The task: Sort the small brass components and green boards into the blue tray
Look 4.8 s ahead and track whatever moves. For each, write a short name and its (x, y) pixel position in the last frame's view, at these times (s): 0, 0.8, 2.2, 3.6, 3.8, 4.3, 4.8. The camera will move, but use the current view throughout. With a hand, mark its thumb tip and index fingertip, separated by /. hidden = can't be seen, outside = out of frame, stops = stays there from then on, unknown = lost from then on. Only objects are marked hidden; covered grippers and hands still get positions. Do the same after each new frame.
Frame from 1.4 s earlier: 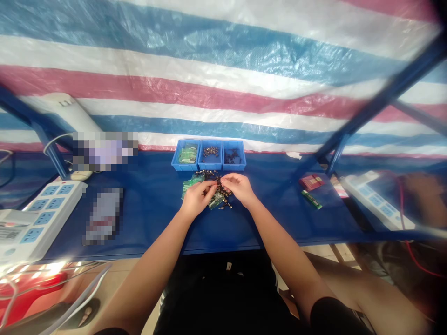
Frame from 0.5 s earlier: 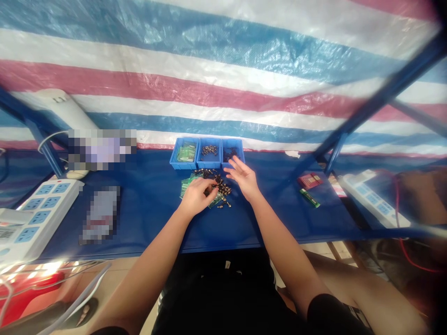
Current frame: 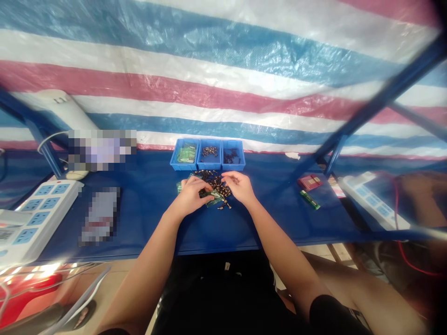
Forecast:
green circuit board: (215, 195) (218, 177) (220, 176) stops
left hand: (214, 197)/(211, 192) (211, 171)/(208, 166) (211, 175)/(211, 175) (214, 176)/(212, 166) (213, 174)/(210, 164) (212, 173)/(212, 171) (216, 177)/(214, 171)
right hand: (225, 178)/(221, 176) (226, 170)/(225, 171) (228, 169)/(226, 168) (224, 172)/(225, 169) stops

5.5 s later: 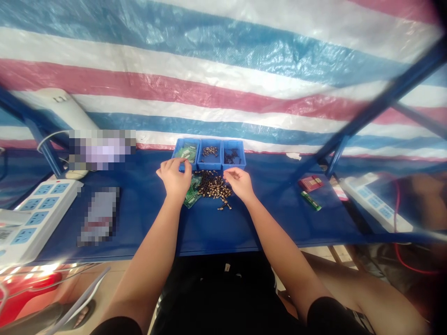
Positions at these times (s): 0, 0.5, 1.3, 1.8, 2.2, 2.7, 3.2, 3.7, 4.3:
green circuit board: (195, 183) (197, 181) (215, 179) (218, 175) stops
left hand: (188, 162)/(187, 161) (203, 181)/(198, 176) (211, 172)/(210, 174) (214, 174)/(212, 175) (214, 172)/(212, 172) (212, 172)/(211, 174) (215, 173)/(212, 166) (213, 173)/(212, 172) (212, 173)/(209, 173)

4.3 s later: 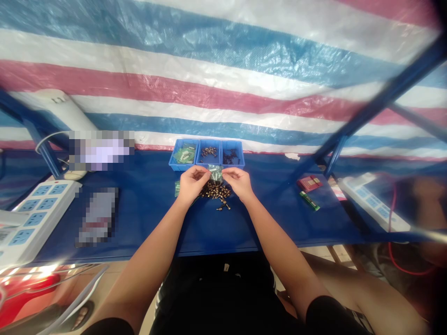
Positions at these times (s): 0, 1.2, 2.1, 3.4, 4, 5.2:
green circuit board: (216, 173) (215, 171) (172, 154) (176, 157) (185, 154) hidden
left hand: (211, 174)/(208, 173) (207, 171)/(210, 171) (175, 160)/(171, 151) (177, 162)/(177, 155) (214, 178)/(217, 174) (215, 178)/(217, 176)

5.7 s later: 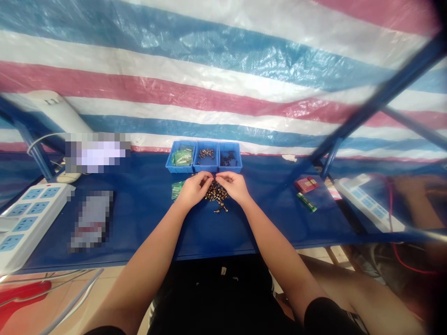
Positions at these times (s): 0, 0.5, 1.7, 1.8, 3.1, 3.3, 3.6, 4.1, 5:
small dark component: (214, 177) (215, 177) (216, 175) (216, 175) (228, 166) (243, 159) hidden hidden hidden
right hand: (217, 178)/(216, 176) (218, 178)/(217, 175) (218, 177)/(217, 174) (218, 178)/(217, 175) (233, 169)/(230, 165) (243, 165)/(243, 159) (225, 177)/(223, 176) (222, 183)/(220, 183) (224, 181)/(222, 179)

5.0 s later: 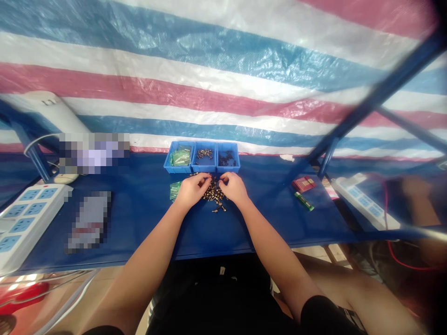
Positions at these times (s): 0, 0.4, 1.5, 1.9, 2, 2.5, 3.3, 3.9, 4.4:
small brass and black component: (219, 181) (220, 178) (212, 177) stops
right hand: (222, 181)/(220, 179) (222, 179)/(219, 179) (215, 179)/(214, 177) (216, 178)/(214, 175) (216, 178)/(215, 176) (215, 179)/(213, 176) (215, 178)/(214, 179) (214, 182)/(211, 181) (216, 178)/(214, 170)

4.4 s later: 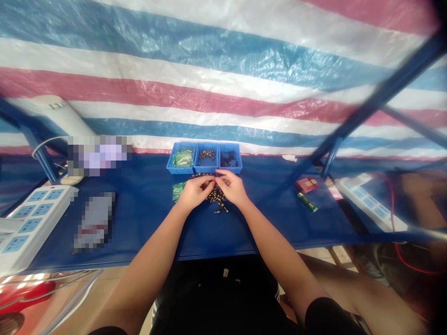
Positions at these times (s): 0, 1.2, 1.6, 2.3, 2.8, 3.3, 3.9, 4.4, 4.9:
right hand: (218, 179)/(216, 171) (215, 181)/(212, 182) (217, 179)/(215, 177) (218, 179)/(217, 175) (225, 172)/(226, 164) (227, 177)/(224, 174) (221, 183)/(220, 184) (221, 183)/(220, 184) (222, 177)/(220, 178)

